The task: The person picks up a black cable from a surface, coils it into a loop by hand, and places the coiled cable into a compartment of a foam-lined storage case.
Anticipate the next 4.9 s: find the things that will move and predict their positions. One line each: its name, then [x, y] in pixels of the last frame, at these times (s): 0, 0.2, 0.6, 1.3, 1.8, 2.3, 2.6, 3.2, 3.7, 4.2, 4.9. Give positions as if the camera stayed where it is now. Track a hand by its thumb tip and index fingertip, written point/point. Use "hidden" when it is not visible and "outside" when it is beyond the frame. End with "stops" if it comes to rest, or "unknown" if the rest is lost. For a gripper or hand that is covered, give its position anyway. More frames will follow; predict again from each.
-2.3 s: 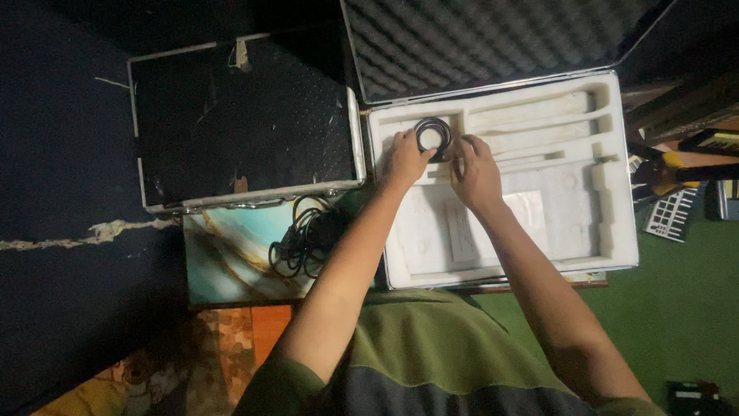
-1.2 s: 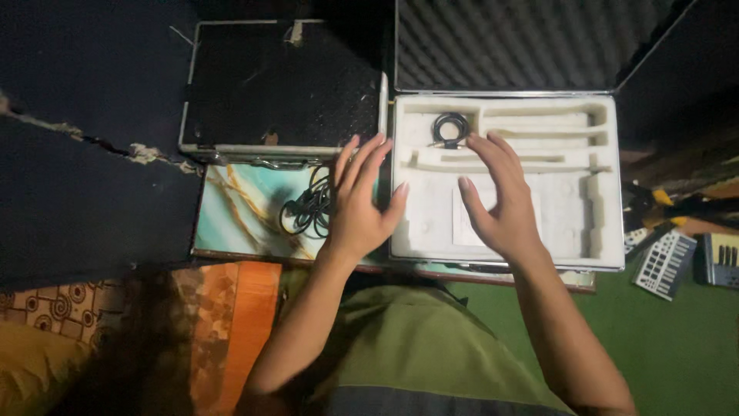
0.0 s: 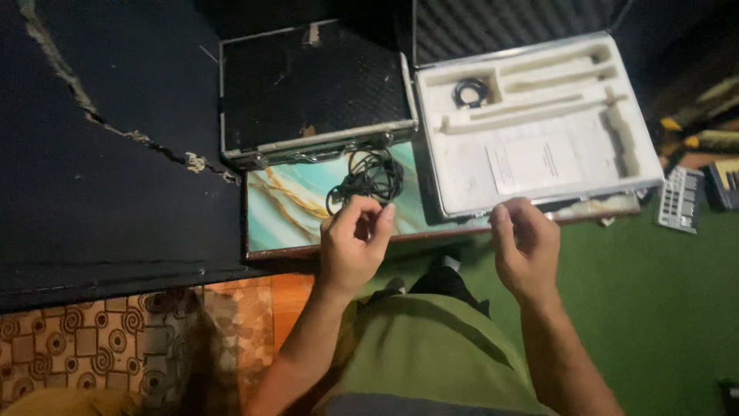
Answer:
long black microphone cable: [369, 180] [369, 180] [369, 180] [369, 180] [369, 180] [369, 180] [369, 180] [404, 221] [429, 221] [448, 196] [520, 141]
left hand: [390, 207]/[377, 215] [408, 219]/[402, 216] [497, 266]/[496, 255] [642, 334]/[649, 314] [601, 340]/[595, 313] [486, 333]/[474, 311] [430, 297]/[424, 279] [416, 262]/[408, 261] [427, 239]/[424, 233] [454, 234]/[456, 227] [441, 216]/[448, 210]
right hand: [497, 210]/[491, 222] [523, 233]/[518, 225] [617, 299]/[614, 289] outside [693, 343]/[703, 318] [583, 317]/[581, 296] [519, 282]/[515, 265] [438, 241]/[433, 226] [459, 226]/[457, 215] [461, 257]/[479, 205] [537, 217]/[565, 196]

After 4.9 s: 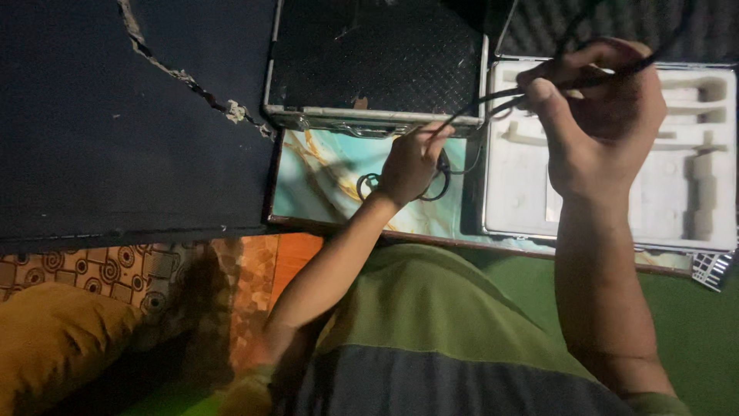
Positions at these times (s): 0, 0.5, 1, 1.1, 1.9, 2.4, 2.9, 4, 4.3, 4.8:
long black microphone cable: [543, 83] [494, 114] [462, 118] [457, 115] [522, 59] [525, 72] [450, 119] [491, 96] [481, 96] [467, 114]
left hand: [445, 129]/[453, 130] [440, 98]/[460, 98] [448, 107]/[465, 80] [445, 107]/[459, 73] [497, 246]/[503, 178] [414, 110]/[429, 112] [422, 82]/[449, 69] [431, 138]/[435, 116] [431, 135]/[453, 120] [398, 105]/[411, 123]
right hand: [538, 91]/[572, 66] [503, 115]/[524, 79] [456, 133]/[475, 78] [457, 130]/[466, 82] [532, 67]/[555, 51] [511, 76]/[512, 69] [464, 108]/[469, 89] [500, 67]/[483, 73] [493, 69]/[469, 82] [472, 112]/[452, 123]

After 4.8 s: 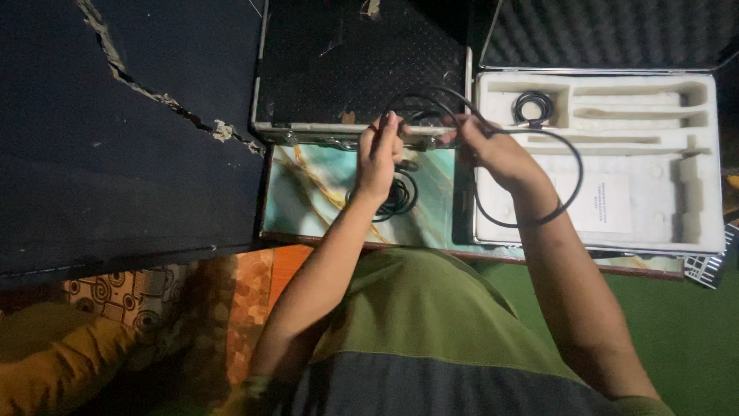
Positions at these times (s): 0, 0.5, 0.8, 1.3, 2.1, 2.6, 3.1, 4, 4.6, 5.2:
long black microphone cable: [456, 125] [432, 126] [412, 121] [415, 135] [430, 144] [428, 144] [420, 136] [439, 122] [429, 127] [420, 128]
left hand: [389, 118]/[402, 135] [374, 108]/[385, 122] [376, 113]/[387, 131] [398, 127]/[404, 150] [409, 133]/[413, 136] [412, 138]/[418, 131] [385, 115]/[403, 118] [385, 115]/[392, 118] [349, 107]/[365, 112] [362, 110]/[380, 117]
right hand: [461, 122]/[442, 133] [467, 149]/[458, 172] [479, 151]/[481, 151] [420, 145]/[441, 103] [433, 140]/[430, 145] [439, 130]/[429, 129] [436, 158]/[435, 139] [484, 114]/[474, 110] [516, 110]/[496, 109] [474, 132]/[508, 97]

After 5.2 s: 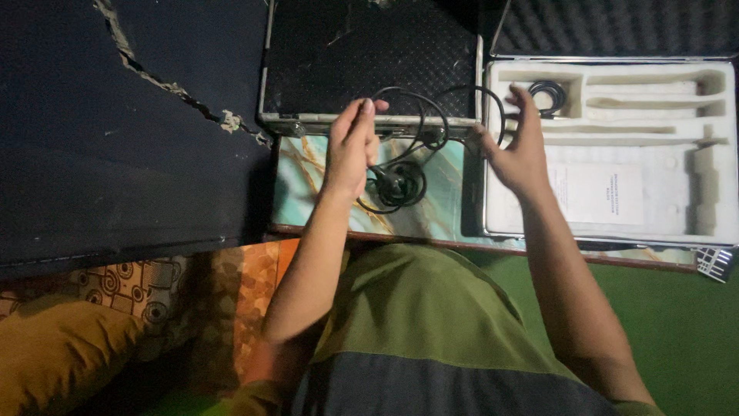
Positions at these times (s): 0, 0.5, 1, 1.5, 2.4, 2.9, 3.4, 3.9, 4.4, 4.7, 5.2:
long black microphone cable: [425, 121] [438, 124] [421, 126] [419, 126] [452, 134] [451, 139] [446, 133] [453, 136] [460, 135] [456, 131] [451, 139]
left hand: [367, 103]/[384, 110] [395, 107]/[415, 108] [375, 92]/[400, 86] [374, 90]/[396, 79] [436, 140]/[438, 95] [426, 123]/[434, 94] [410, 116]/[422, 97] [407, 123]/[420, 107] [412, 150]/[406, 153] [415, 156]/[415, 152] [416, 160]/[412, 161]
right hand: [480, 126]/[516, 90] [405, 176]/[401, 166] [410, 173]/[403, 172] [405, 183]/[407, 182] [452, 173]/[453, 164] [448, 171]/[457, 157] [452, 145]/[463, 131] [473, 129]/[461, 124] [472, 135]/[464, 128] [449, 150]/[442, 134] [433, 169]/[430, 155]

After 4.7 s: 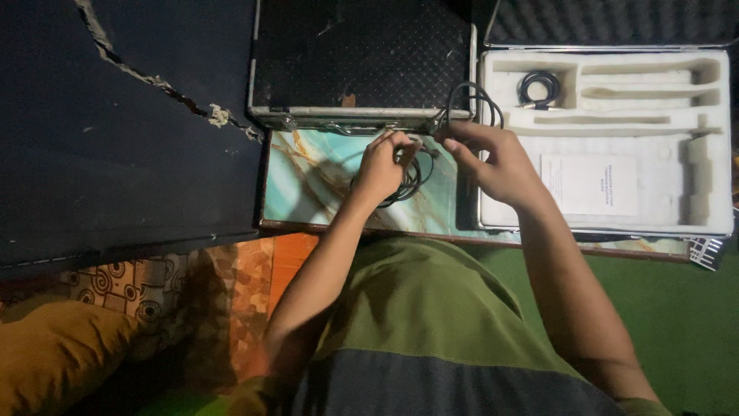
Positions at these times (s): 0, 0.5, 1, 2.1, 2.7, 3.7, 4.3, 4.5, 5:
long black microphone cable: [453, 125] [447, 134] [441, 130] [439, 128] [437, 128] [442, 131] [461, 140] [456, 140] [461, 135]
left hand: [411, 151]/[411, 147] [412, 155]/[408, 156] [444, 156]/[440, 131] [456, 155]/[462, 141] [438, 162]/[431, 175] [447, 143]/[442, 95] [444, 147]/[450, 124] [438, 123]/[444, 131] [454, 105]/[447, 128]
right hand: [445, 144]/[439, 129] [430, 164]/[426, 150] [429, 164]/[424, 146] [456, 169]/[424, 138] [466, 174]/[445, 133] [450, 167]/[447, 145] [486, 140]/[478, 127] [464, 153]/[464, 129] [462, 137]/[467, 115]

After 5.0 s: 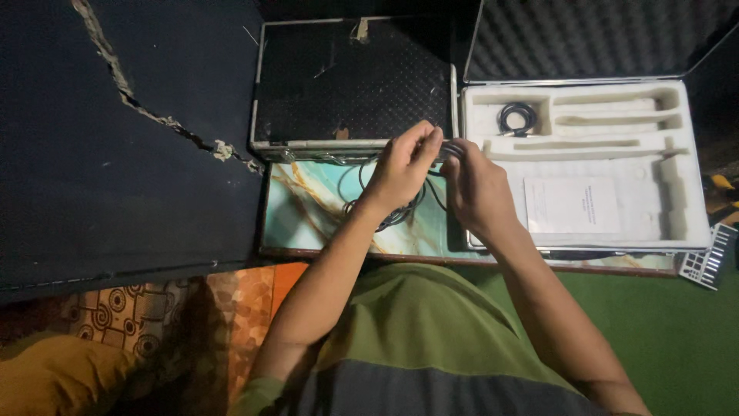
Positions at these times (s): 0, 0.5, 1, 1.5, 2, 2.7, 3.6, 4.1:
long black microphone cable: [448, 159] [459, 145] [450, 145] [455, 142] [455, 140] [451, 148] [451, 147] [463, 143]
left hand: [439, 133]/[435, 153] [435, 134]/[455, 140] [424, 132]/[452, 134] [436, 141]/[442, 145] [429, 140]/[444, 139] [435, 142]/[440, 148] [417, 137]/[437, 134] [428, 155]/[435, 133]
right hand: [449, 161]/[453, 141] [470, 145]/[469, 146] [460, 144]/[464, 148] [468, 144]/[465, 144] [466, 144]/[463, 143] [462, 151]/[464, 131] [467, 146]/[457, 145] [483, 139]/[475, 138]

